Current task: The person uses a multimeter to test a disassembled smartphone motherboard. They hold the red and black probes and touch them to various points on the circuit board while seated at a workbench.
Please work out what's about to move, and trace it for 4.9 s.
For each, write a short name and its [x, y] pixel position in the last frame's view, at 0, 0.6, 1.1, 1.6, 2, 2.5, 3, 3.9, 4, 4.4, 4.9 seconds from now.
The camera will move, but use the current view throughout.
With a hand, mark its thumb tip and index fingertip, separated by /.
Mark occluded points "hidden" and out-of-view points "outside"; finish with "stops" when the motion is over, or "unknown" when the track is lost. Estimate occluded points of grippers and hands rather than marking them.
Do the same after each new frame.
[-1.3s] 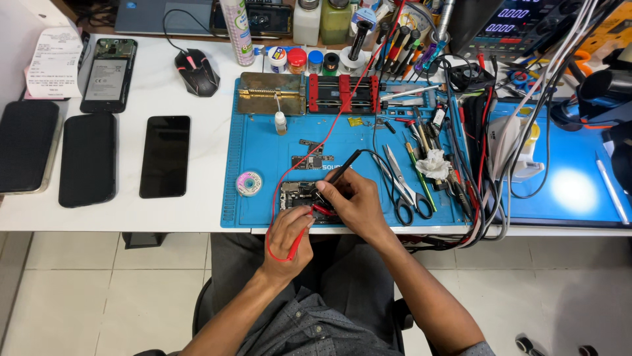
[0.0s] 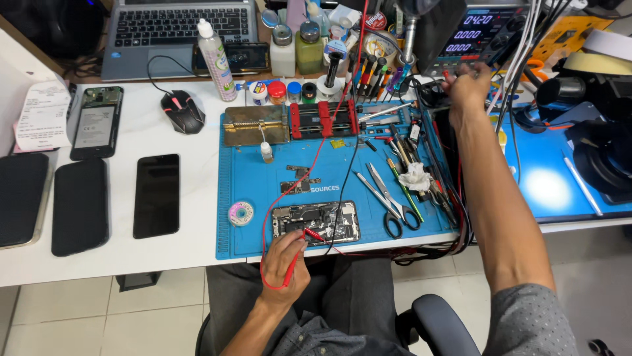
black multimeter probe: hidden hidden hidden hidden hidden hidden [360, 194] [324, 187] stops
right hand: [461, 85]/[475, 62] [469, 61]/[473, 57] [391, 221]/[379, 226] [317, 294]/[333, 279] [323, 296]/[314, 285] [333, 321]/[326, 319] [331, 207]/[333, 202] [307, 199]/[312, 198] stops

